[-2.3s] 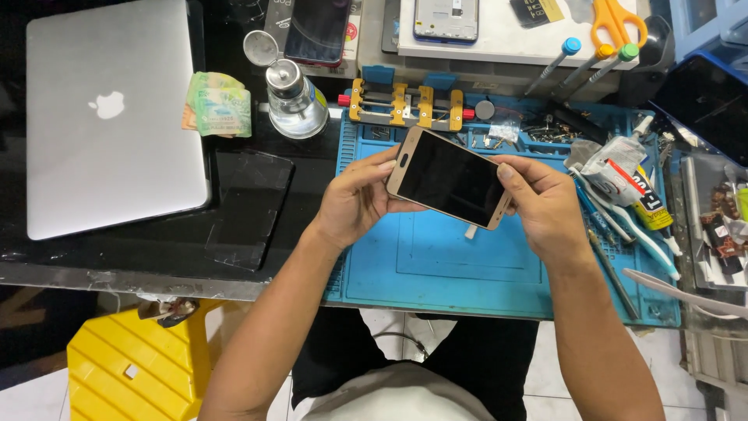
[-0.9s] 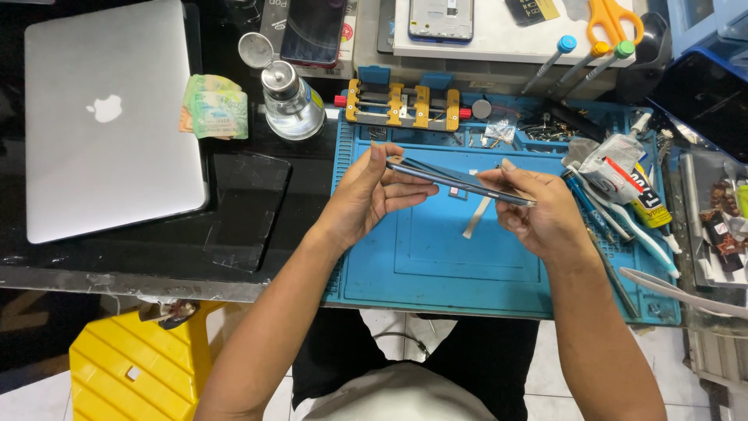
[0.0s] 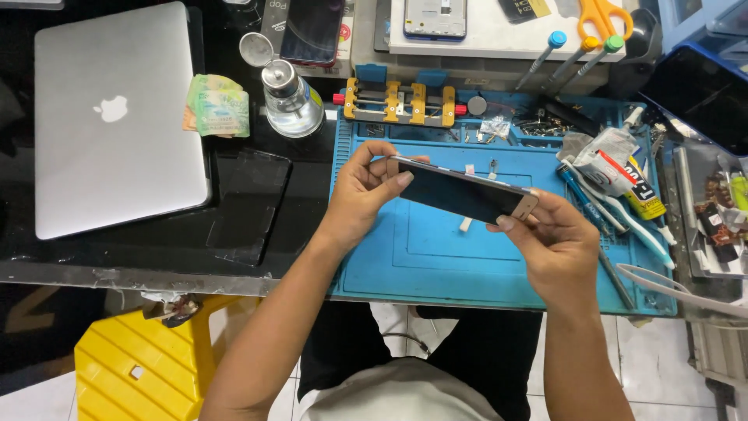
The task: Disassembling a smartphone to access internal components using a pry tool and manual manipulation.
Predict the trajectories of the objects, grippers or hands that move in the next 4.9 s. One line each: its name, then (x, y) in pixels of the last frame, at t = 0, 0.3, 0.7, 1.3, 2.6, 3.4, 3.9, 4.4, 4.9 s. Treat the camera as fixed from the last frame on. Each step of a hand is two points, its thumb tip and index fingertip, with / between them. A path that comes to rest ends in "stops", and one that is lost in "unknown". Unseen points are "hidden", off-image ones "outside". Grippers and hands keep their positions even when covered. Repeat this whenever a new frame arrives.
gold smartphone: (460, 193) (461, 210) (452, 226) (431, 213) (393, 225) stops
crumpled white and red pouch: (607, 161) (607, 161) (607, 161) (607, 161) (608, 161) (660, 160) stops
left hand: (409, 178)/(397, 155) (412, 200)/(396, 180) (421, 223)/(400, 200) (418, 209)/(377, 168) (403, 202)/(396, 152) stops
right hand: (504, 221)/(517, 190) (494, 237)/(508, 216) (473, 244)/(489, 232) (442, 254)/(453, 229) (597, 191)/(626, 150) (644, 164)/(676, 128) outside (530, 26)/outside (545, 7)/outside

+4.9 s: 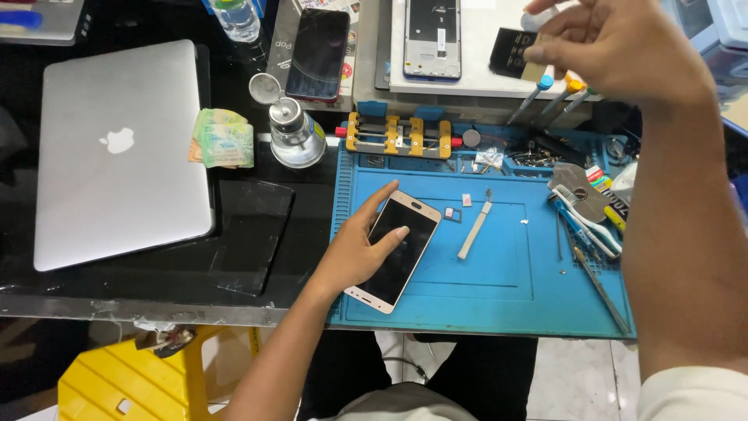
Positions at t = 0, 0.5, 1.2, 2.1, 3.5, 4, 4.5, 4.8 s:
black and gold card: (518, 55) (465, 165) (463, 177) (461, 177) (361, 107) (384, 138) (557, 160) (568, 151)
left hand: (404, 230)/(398, 181) (405, 232)/(400, 177) (402, 231)/(395, 174) (403, 231)/(391, 173) (400, 221)/(378, 179) (398, 218)/(378, 178) (399, 218)/(374, 175) (400, 214)/(386, 174)
right hand: (531, 54)/(529, 22) (473, 178)/(476, 126) (466, 193)/(463, 137) (463, 188)/(453, 158) (361, 114)/(360, 119) (381, 147)/(367, 137) (552, 167)/(548, 146) (562, 157)/(562, 137)

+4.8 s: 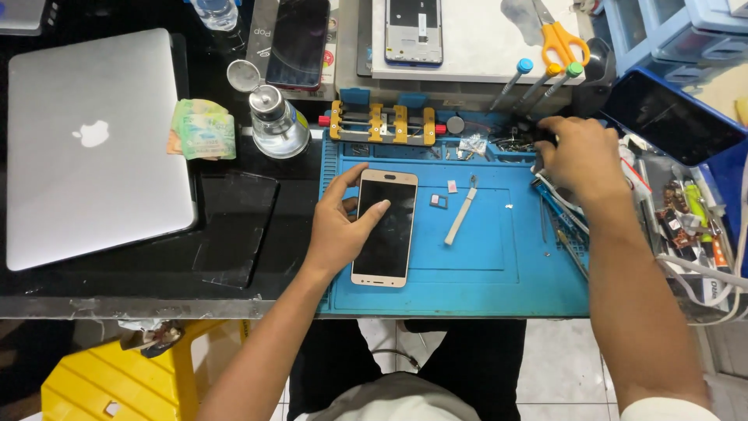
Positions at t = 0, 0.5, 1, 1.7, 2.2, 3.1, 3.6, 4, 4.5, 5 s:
gold smartphone: (385, 228) (381, 230) (375, 235) (386, 236) (401, 235) (406, 224) (406, 220) (405, 224) stops
black and gold card: (548, 138) (556, 135) (564, 133) stops
long black pry strip: hidden (530, 118) (487, 176) (527, 127) (459, 167) (498, 136) (494, 97) (281, 32) (228, 53) (233, 46)
white-handled craft knife: (460, 214) (460, 214) (459, 220) (526, 196) hidden hidden hidden (505, 168) stops
left hand: (383, 203)/(368, 163) (381, 203)/(365, 171) (374, 202)/(350, 176) (396, 202)/(375, 174) (416, 197)/(400, 177) (413, 190)/(405, 168) (416, 189)/(417, 167) (419, 189)/(425, 173) (418, 187)/(419, 174) (417, 188)/(419, 176)
right hand: (543, 143)/(542, 125) (552, 130)/(543, 116) (470, 191)/(484, 189) (518, 135)/(503, 133) (455, 167)/(449, 124) (498, 139)/(486, 132) (458, 131)/(453, 122) (293, 74)/(318, 87) (286, 91)/(292, 85) (287, 88)/(293, 83)

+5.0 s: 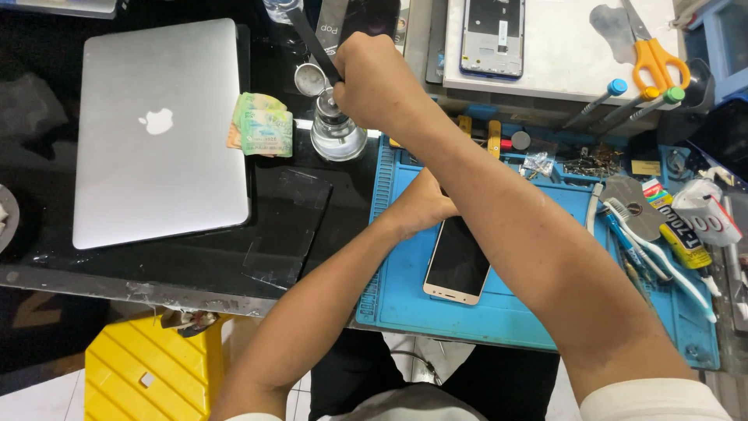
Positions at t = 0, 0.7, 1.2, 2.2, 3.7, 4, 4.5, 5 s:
long black pry strip: (314, 47) (314, 51) (332, 40) (549, 168) (527, 190) (525, 188) (521, 187) (526, 189)
left hand: (481, 206)/(483, 193) (482, 206)/(482, 195) (482, 206)/(485, 196) (497, 218)/(499, 189) (493, 214)/(494, 188) stops
right hand: (354, 90)/(365, 87) (357, 91)/(367, 83) (349, 84)/(374, 88) (528, 186)/(525, 188) (518, 187)/(514, 187) (518, 185)/(512, 184) (512, 185)/(506, 183) (522, 189)/(514, 186)

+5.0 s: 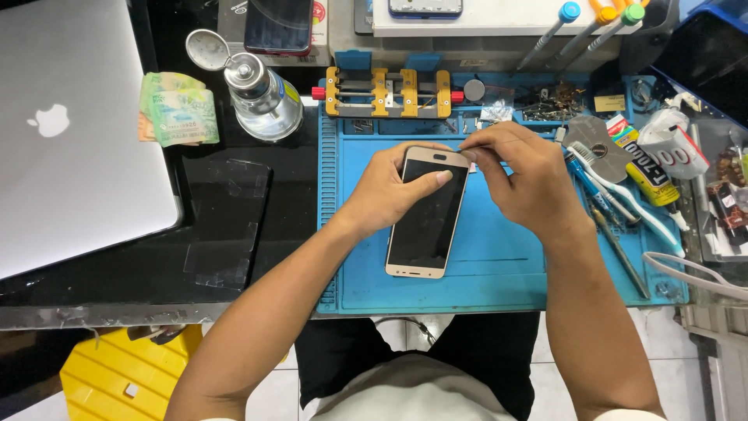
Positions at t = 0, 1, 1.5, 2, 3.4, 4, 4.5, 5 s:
long black pry strip: (477, 146) (473, 148) (466, 149) (459, 152) (507, 123) (504, 122) (488, 135) (322, 49)
left hand: (449, 176)/(450, 149) (447, 175)/(449, 147) (445, 175)/(446, 148) (451, 185)/(448, 156) (439, 161)/(435, 136) (438, 160)/(431, 135) (434, 160)/(430, 136) (435, 165)/(417, 166)
right hand: (472, 147)/(463, 144) (471, 148)/(460, 146) (464, 147)/(451, 145) (457, 148)/(444, 148) (473, 158)/(472, 149) (469, 159)/(469, 152) (464, 155)/(465, 159) (325, 76)/(349, 83)

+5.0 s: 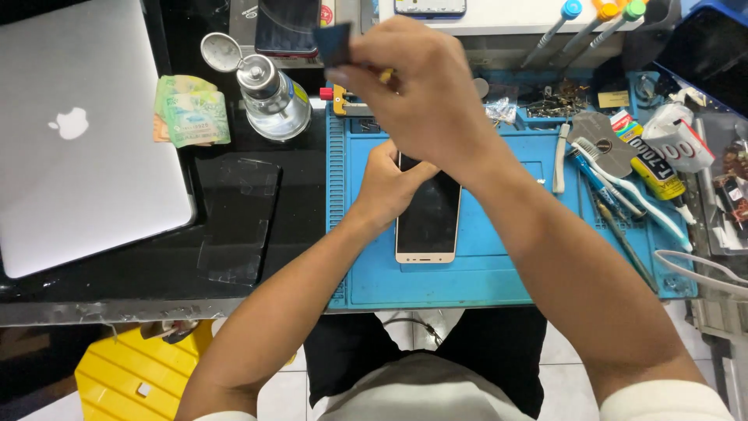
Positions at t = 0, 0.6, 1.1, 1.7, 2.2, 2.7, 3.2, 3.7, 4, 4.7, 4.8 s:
long black pry strip: (333, 46) (224, 16) (239, 12) (478, 110) (476, 118) (471, 128) (474, 145) (472, 150) (469, 151) (454, 161) (454, 159)
left hand: (442, 159)/(424, 160) (443, 152)/(429, 155) (447, 154)/(437, 153) (449, 161)/(444, 133) (450, 162)/(446, 134) (450, 161)/(445, 135) stops
right hand: (336, 71)/(359, 78) (283, 58)/(289, 52) (262, 52)/(281, 57) (470, 124)/(469, 128) (468, 125)/(468, 130) (463, 128)/(460, 129) (462, 134)/(456, 133) (465, 131)/(452, 133) (463, 131)/(449, 135) (460, 137)/(450, 138) (460, 138)/(449, 138)

